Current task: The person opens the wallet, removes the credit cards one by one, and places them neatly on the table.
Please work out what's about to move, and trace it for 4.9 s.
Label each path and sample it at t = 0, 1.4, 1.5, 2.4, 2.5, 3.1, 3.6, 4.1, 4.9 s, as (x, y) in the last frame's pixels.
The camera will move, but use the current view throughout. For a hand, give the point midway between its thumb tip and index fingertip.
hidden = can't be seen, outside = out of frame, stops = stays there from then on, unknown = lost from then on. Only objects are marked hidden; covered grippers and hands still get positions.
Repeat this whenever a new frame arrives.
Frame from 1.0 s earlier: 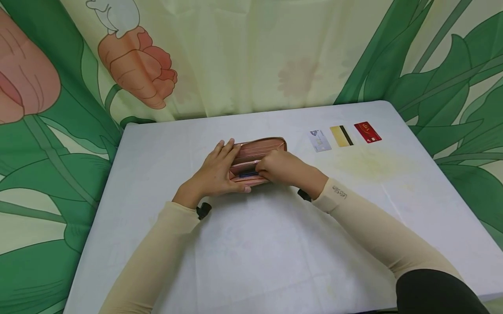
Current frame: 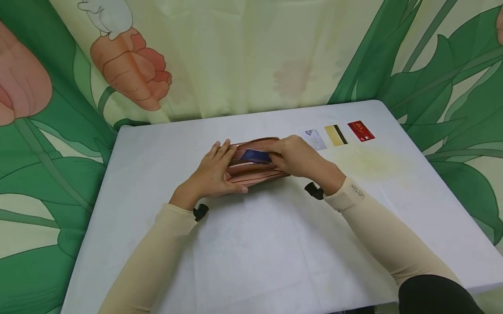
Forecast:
blue card with stripe: (256, 157) (331, 164) stops
right hand: (270, 154) (340, 162) (340, 163) (338, 167) (339, 166) (327, 149) (300, 142) (267, 149) (266, 148)

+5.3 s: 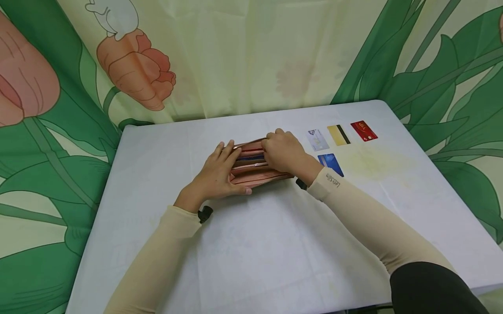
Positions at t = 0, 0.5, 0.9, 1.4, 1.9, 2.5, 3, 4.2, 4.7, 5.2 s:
blue VIP card: hidden (250, 163) (250, 163) (250, 162) (252, 161) (258, 152) (293, 129) (359, 157) (358, 161) (357, 162)
right hand: (268, 150) (259, 161) (261, 162) (262, 157) (269, 157) (267, 147) (308, 129) (371, 157) (370, 161) (372, 161)

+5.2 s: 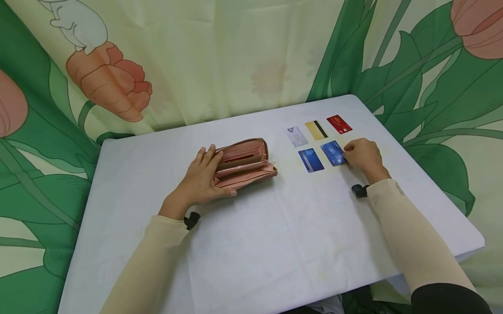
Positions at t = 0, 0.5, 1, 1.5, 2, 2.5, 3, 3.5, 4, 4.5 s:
right hand: (349, 153) (348, 144) (334, 127) (309, 121) (281, 121) (255, 134) (248, 151) (249, 156) (249, 160) (249, 163)

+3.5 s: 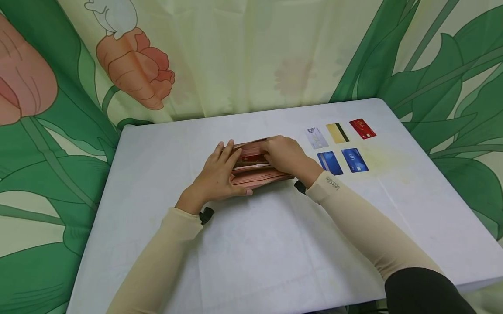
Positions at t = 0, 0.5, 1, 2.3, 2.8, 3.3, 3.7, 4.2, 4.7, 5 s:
red VIP card: (251, 158) (251, 160) (251, 163) (263, 146) (275, 139) (301, 134) (336, 130) (373, 135) (387, 148) (386, 152)
right hand: (268, 155) (267, 159) (267, 162) (277, 143) (290, 136) (317, 132) (349, 129) (383, 135) (399, 149) (396, 153)

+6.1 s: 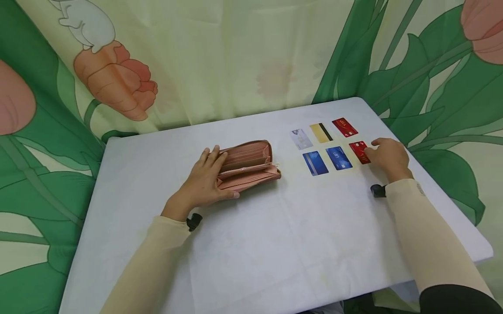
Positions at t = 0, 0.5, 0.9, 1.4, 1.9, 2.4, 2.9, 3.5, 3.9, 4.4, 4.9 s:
right hand: (374, 149) (364, 130) (349, 115) (316, 107) (280, 115) (249, 137) (243, 149) (244, 151) (244, 153) (243, 154) (240, 158)

